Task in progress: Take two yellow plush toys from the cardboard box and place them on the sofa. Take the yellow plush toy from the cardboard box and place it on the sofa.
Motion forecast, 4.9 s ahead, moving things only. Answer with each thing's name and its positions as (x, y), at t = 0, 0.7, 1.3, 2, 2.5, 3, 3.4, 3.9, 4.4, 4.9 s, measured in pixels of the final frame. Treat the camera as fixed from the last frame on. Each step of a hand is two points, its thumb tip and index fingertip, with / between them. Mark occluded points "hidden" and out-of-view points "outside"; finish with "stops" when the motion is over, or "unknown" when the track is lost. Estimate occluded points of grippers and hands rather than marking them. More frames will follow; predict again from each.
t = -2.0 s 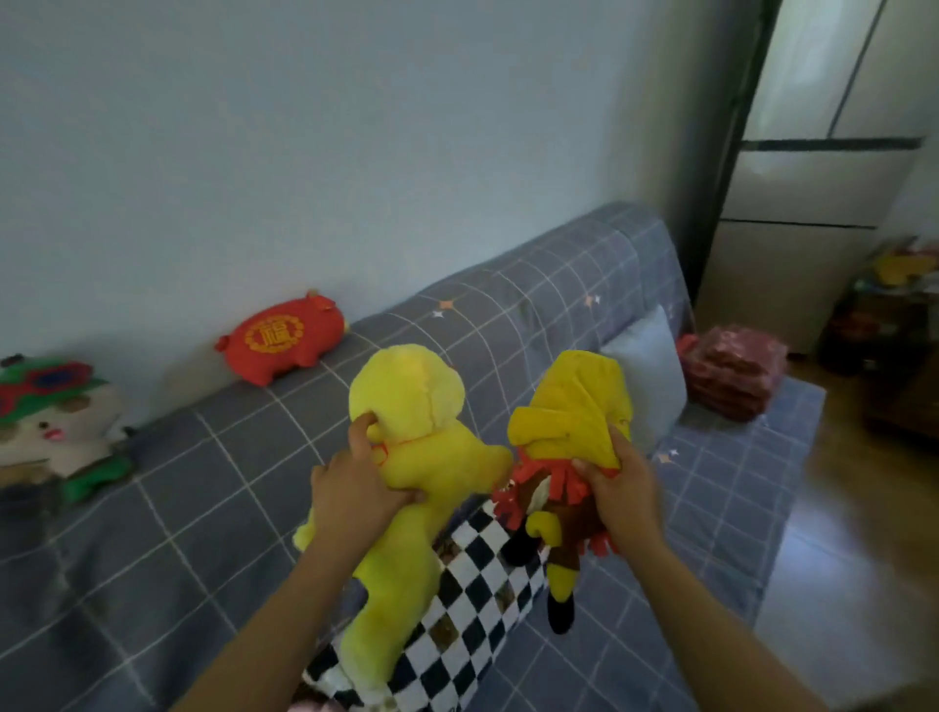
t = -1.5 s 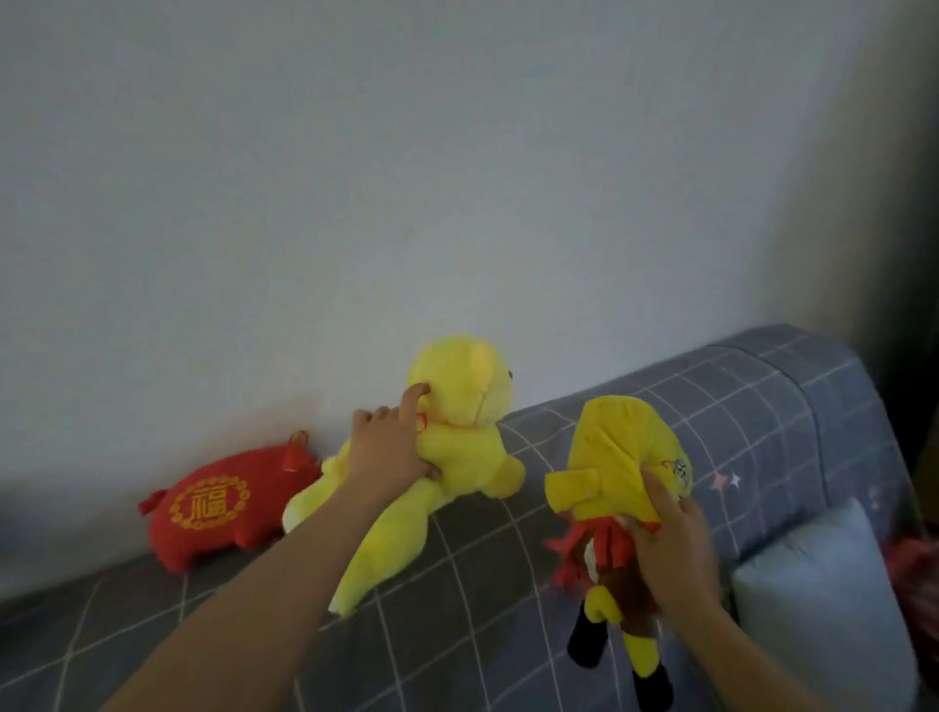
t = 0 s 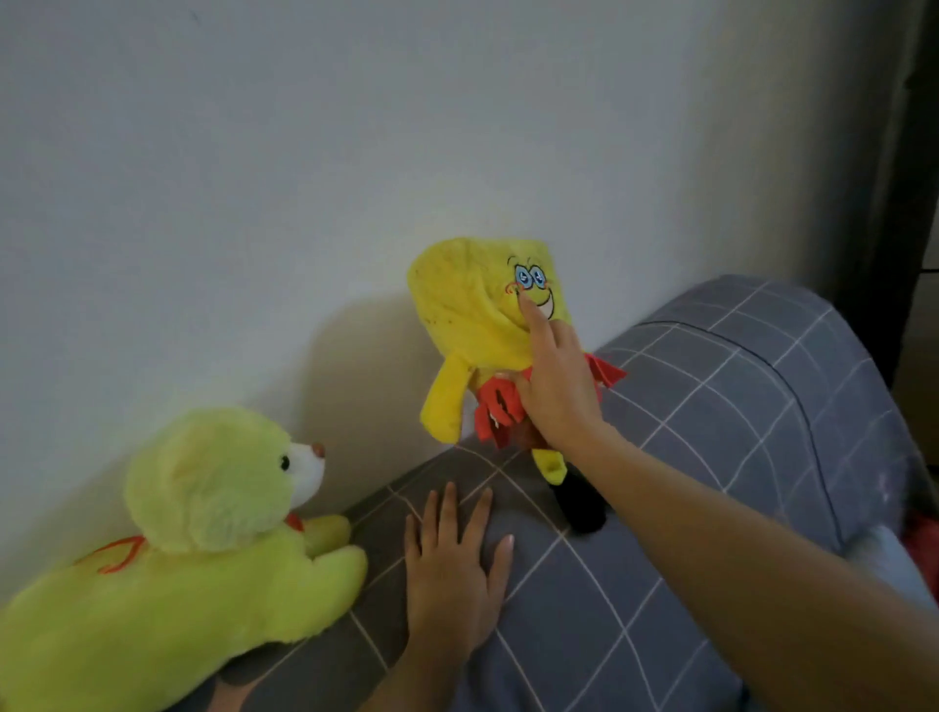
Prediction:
SpongeBob plush toy: (499, 349) (502, 362) (516, 383) (516, 383) hidden hidden hidden hidden hidden hidden
left hand: (507, 533)/(486, 483) (500, 537)/(484, 498) (524, 567)/(494, 525) unknown
right hand: (501, 364)/(526, 293) (481, 427)/(528, 348) (647, 670)/(678, 573) unknown

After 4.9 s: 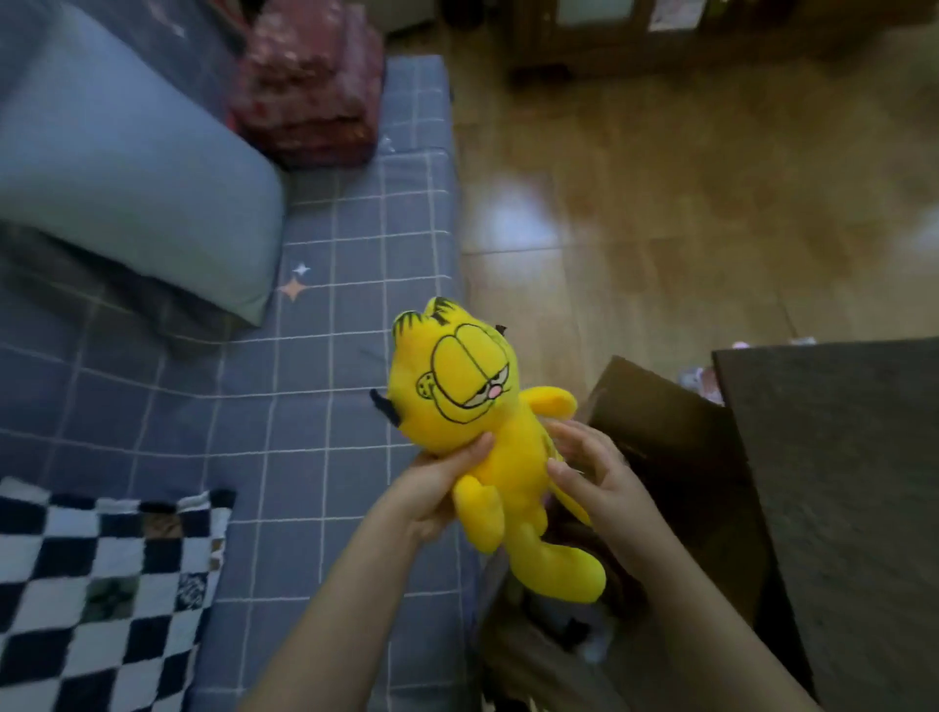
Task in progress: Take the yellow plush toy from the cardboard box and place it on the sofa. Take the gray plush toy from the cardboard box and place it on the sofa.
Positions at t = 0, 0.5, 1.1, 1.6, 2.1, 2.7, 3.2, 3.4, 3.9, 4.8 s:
yellow Garfield plush toy: (496, 437) (191, 379) (181, 387) stops
open cardboard box: (646, 543) (646, 543) (646, 543) (646, 543) (646, 543) (646, 543) (646, 543) (635, 543) (602, 517) (539, 223)
left hand: (501, 440)/(491, 425) (137, 386)/(141, 367) (135, 402)/(106, 410) (124, 400)/(108, 417) (134, 411)/(93, 439) (426, 476)/(403, 480) (565, 511)/(530, 495) (560, 508)/(536, 494) (506, 486)/(504, 500) (470, 217)/(470, 241)
right hand: (543, 463)/(541, 422) (172, 364)/(205, 349) (161, 387)/(181, 372) (157, 374)/(188, 356) (170, 378)/(188, 368) (456, 461)/(457, 443) (667, 587)/(695, 573) (681, 618)/(722, 602) (670, 595)/(675, 560) (615, 247)/(603, 216)

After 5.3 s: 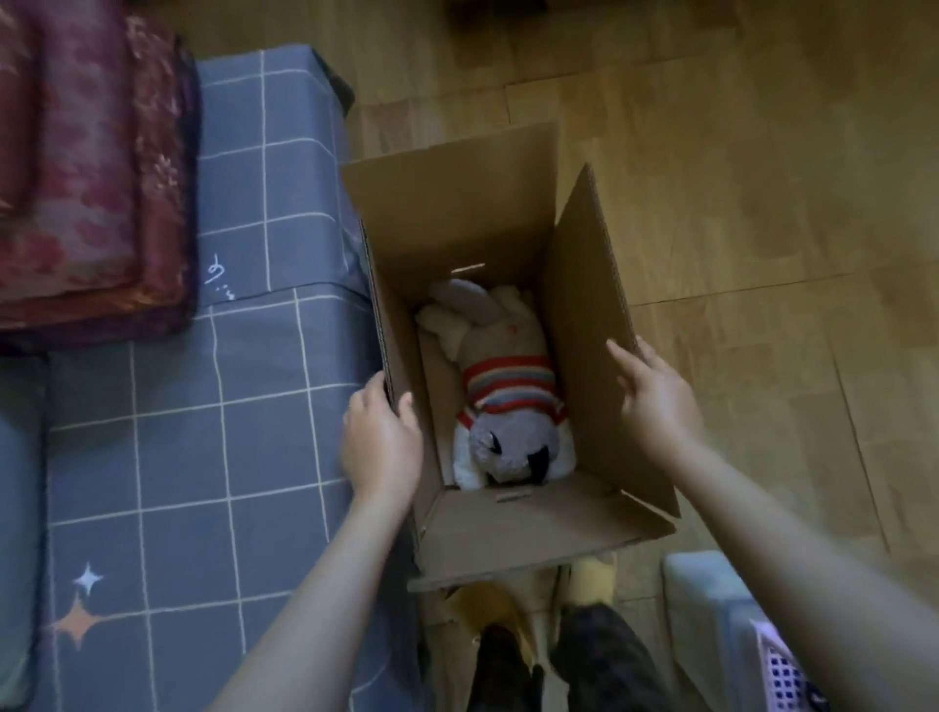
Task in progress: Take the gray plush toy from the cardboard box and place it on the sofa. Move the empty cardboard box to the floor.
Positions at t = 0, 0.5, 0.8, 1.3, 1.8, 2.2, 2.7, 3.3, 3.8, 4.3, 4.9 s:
gray plush dog in striped sweater: (506, 385) (506, 385) (501, 394) (515, 382) (237, 137) hidden hidden hidden hidden hidden hidden
left hand: (404, 391)/(383, 380) (495, 385)/(493, 397) (516, 400)/(481, 397) (523, 336)/(503, 339) unknown
right hand: (630, 385)/(614, 340) (525, 381)/(534, 363) (516, 394)/(541, 375) (527, 324)/(539, 316) unknown

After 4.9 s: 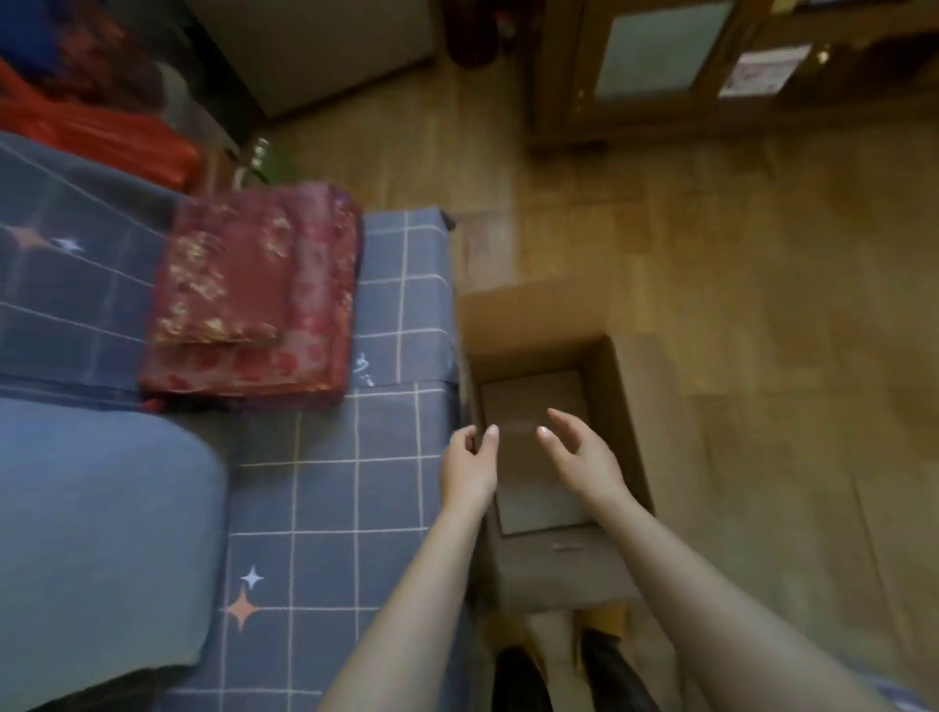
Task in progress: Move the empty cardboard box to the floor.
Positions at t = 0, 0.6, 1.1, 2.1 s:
open cardboard box: (565, 440) (572, 440) (618, 447) (887, 592)
left hand: (494, 425)/(479, 428) (510, 474)/(489, 460) (556, 456)/(538, 440) (881, 523)/(872, 488)
right hand: (538, 429)/(548, 409) (634, 485)/(666, 467) (691, 504)/(692, 508) (818, 681)/(805, 686)

